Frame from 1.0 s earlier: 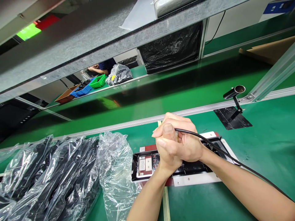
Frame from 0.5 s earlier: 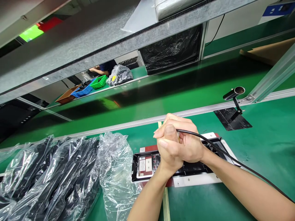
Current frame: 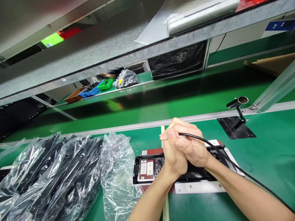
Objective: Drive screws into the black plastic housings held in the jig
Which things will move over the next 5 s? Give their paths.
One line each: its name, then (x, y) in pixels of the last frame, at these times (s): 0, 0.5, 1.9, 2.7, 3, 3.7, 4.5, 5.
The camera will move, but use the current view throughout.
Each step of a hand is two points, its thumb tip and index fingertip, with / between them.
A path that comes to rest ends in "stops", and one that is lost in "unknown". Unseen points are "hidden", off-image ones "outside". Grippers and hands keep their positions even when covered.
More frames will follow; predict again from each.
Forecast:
soldering iron with yellow handle: (181, 140) (178, 134) (184, 147) (187, 147) (185, 147) (182, 149) stops
left hand: (174, 130)/(188, 138) (168, 135)/(196, 140) (179, 161)/(173, 165) stops
right hand: (171, 137)/(162, 142) (172, 129)/(160, 138) (186, 126)/(189, 143) (192, 125)/(192, 141) (191, 126)/(192, 141) (185, 131)/(189, 145) (188, 129)/(187, 145) (189, 129)/(187, 145)

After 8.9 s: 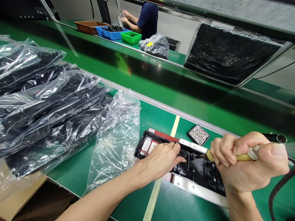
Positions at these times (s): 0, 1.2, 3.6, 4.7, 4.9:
soldering iron with yellow handle: (230, 157) (231, 157) outside stops
long black plastic housing: (186, 162) (186, 162) (186, 162) (192, 164) (194, 164)
left hand: (184, 159)/(175, 156) (184, 159)/(176, 156) (184, 149)/(176, 152) (117, 144)/(115, 131) (118, 145)/(115, 132)
right hand: (264, 140)/(240, 156) (261, 140)/(239, 156) (279, 158)/(282, 154) (237, 184)/(218, 177) (241, 186)/(222, 179)

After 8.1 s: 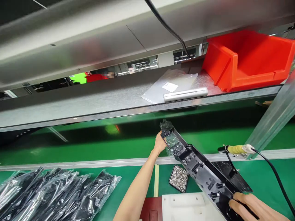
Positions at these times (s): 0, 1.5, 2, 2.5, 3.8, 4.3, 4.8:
long black plastic housing: hidden (84, 217) outside outside hidden outside outside
clear plastic bag: hidden (91, 209) outside outside outside outside outside

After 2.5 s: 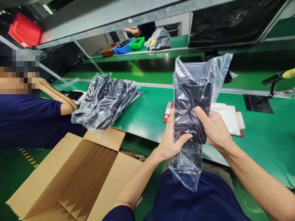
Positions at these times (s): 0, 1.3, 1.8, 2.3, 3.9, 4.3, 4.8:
long black plastic housing: (191, 117) (189, 142) (181, 146) (185, 152) (184, 147) (200, 132) (210, 120)
clear plastic bag: (194, 114) (187, 131) (178, 131) (177, 131) hidden (138, 103) (139, 103)
right hand: (195, 105)/(189, 113) (197, 103)/(183, 101) (195, 182)/(190, 178) (192, 153)/(188, 147) (193, 148)/(187, 145) (206, 136)/(202, 134) (213, 122)/(211, 122)

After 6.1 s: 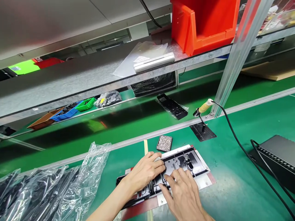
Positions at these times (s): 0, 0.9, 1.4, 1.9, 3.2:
left hand: (163, 170)/(164, 169) (161, 141)/(163, 142) (164, 141)/(164, 146) (161, 142)/(162, 145) (183, 176)/(184, 174)
right hand: (163, 181)/(164, 177) (172, 193)/(166, 188) (170, 190)/(165, 187) (175, 192)/(166, 187) unknown

